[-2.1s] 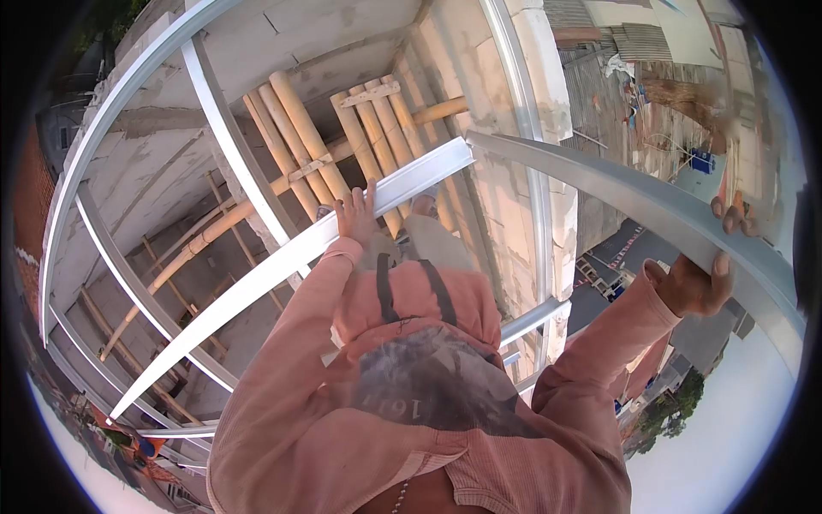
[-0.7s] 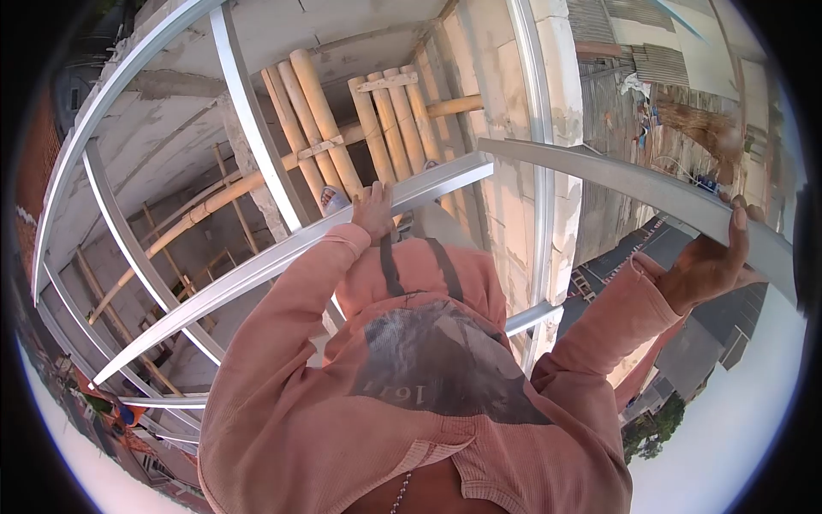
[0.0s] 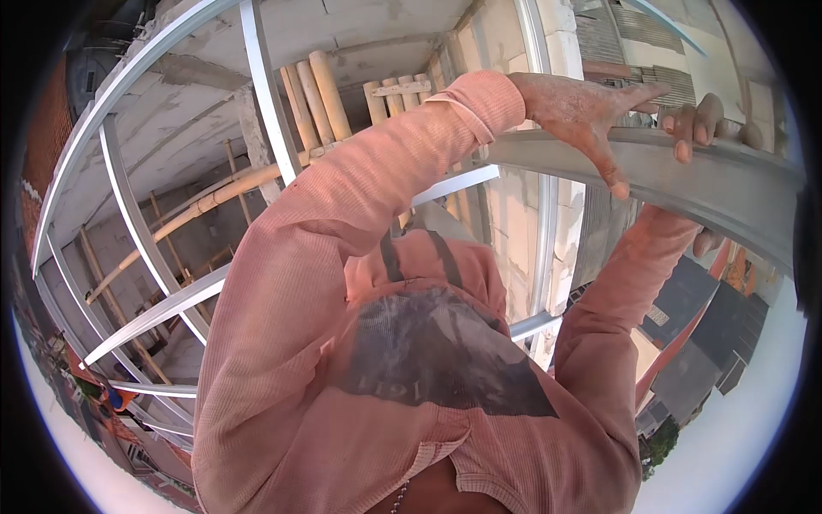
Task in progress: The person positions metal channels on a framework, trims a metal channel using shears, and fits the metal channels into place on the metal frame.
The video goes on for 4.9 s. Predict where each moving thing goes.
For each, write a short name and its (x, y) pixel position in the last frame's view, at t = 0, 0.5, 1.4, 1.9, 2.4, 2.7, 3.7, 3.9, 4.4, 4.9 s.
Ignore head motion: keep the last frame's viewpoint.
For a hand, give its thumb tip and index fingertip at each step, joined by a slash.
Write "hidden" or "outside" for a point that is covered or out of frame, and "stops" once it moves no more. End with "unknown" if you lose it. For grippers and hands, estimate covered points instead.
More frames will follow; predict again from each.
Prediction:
silver metal channel with pink-marked end: (681, 177) (695, 206) (704, 232) (684, 227) (702, 283) (694, 274) (135, 293) (227, 338) outside (280, 397)
left hand: (623, 193)/(650, 94) (625, 204)/(628, 140) (632, 208)/(648, 179) (596, 176)/(595, 89) (420, 206)/(411, 175) (432, 178)/(430, 153) (357, 477)/(333, 384) (241, 363)/(177, 423) (320, 381)/(269, 384) (334, 353)/(329, 368)
right hand: (692, 265)/(748, 129) (799, 268)/(792, 207) (786, 336)/(791, 260) (760, 344)/(797, 209) (771, 282)/(769, 279) (782, 265)/(781, 266) (585, 99)/(689, 24) (523, 190)/outside (115, 337)/(102, 404) (334, 193)/(299, 168)

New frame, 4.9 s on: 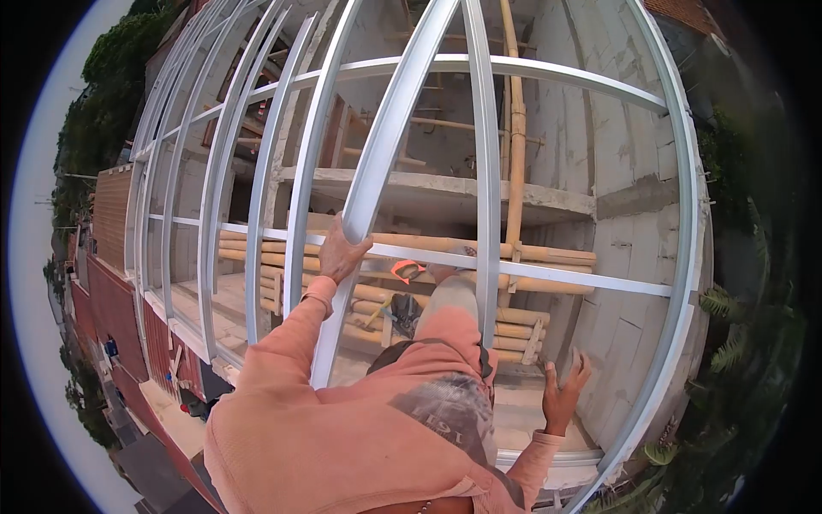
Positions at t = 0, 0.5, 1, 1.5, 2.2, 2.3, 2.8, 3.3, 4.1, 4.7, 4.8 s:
long silver metal channel: (488, 180) (492, 187) (487, 191) (486, 244) (472, 276) (471, 281) (459, 275) (454, 294) (455, 297) (463, 287) (466, 283)
silver metal channel with pink-marked end: (370, 180) (383, 176) (395, 174) (478, 228) stops
left hand: (373, 245)/(351, 222) (376, 227)/(350, 215) (371, 223)/(345, 212) (483, 196)/(479, 197) (517, 265)/(503, 264) (515, 270)/(504, 270) (479, 259)/(489, 241) (482, 296)/(478, 291) (473, 304)/(480, 285) (471, 276)/(487, 261) (470, 272)/(486, 256)
right hand: (551, 368)/(577, 350) (484, 335)/(512, 325) (469, 329)/(497, 318) (479, 331)/(504, 322) (478, 378)/(486, 376) (474, 391)/(481, 388) (460, 406)/(468, 403) (446, 421)/(456, 416) (445, 421)/(453, 415) (452, 415)/(459, 408) (453, 413)/(460, 406)

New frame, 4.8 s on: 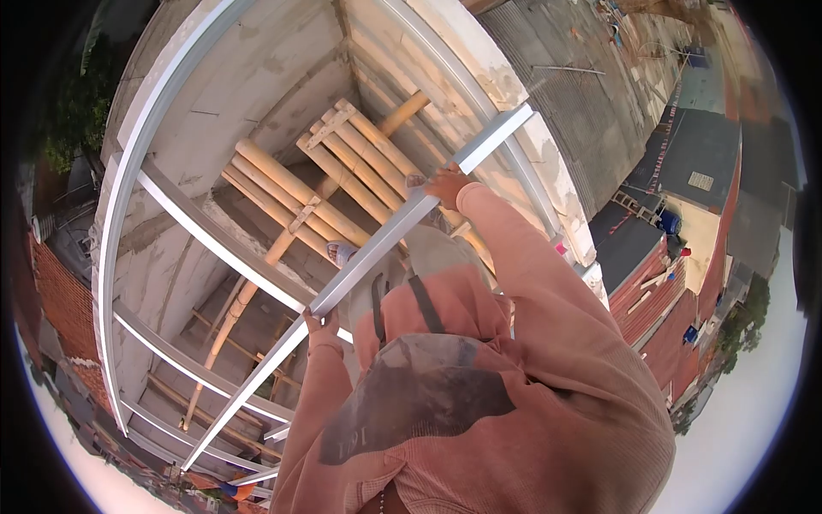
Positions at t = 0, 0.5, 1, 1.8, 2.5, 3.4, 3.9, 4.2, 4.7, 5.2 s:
long silver metal channel: (344, 279) (341, 284) (347, 263) (312, 291) (306, 292) (343, 298) (405, 318) (373, 319) (372, 314) (350, 287)
left hand: (331, 308)/(311, 302) (344, 297)/(338, 287) (320, 279)/(323, 275) (328, 278)/(322, 274) (325, 288)/(316, 285) (343, 310)/(344, 301) (313, 314)/(323, 324) (308, 304)/(322, 317) (308, 314)/(325, 316) (333, 296)/(328, 300)
right hand: (445, 196)/(431, 195) (440, 200)/(427, 183) (453, 248)/(457, 224) (429, 188)/(423, 174) (360, 271)/(342, 257) (473, 244)/(478, 249) (418, 197)/(421, 189) (408, 188)/(409, 175) (413, 192)/(417, 183) (490, 269)/(502, 259)

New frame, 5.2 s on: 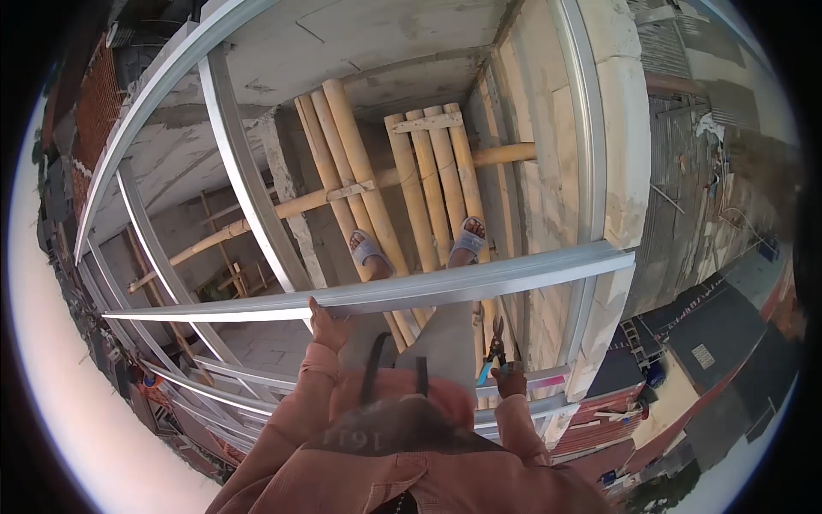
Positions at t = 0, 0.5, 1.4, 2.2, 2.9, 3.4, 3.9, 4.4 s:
long silver metal channel: (353, 299) (342, 294) (353, 293) (250, 305) stops
blue-handled metal shears: (495, 352) (528, 385) (656, 176) (633, 82) (640, 87) (647, 80) (651, 86) (657, 103)
left hand: (332, 304)/(325, 298) (309, 294)/(331, 295) (309, 294)/(330, 295) (262, 179)/(243, 193) (267, 190)/(244, 193) stops
right hand: (492, 369)/(508, 364) (519, 419)/(513, 405) (639, 225)/(671, 185) (608, 100)/(657, 88) (614, 104)/(658, 89) (620, 106)/(662, 89) (625, 110)/(659, 91) (631, 124)/(677, 113)

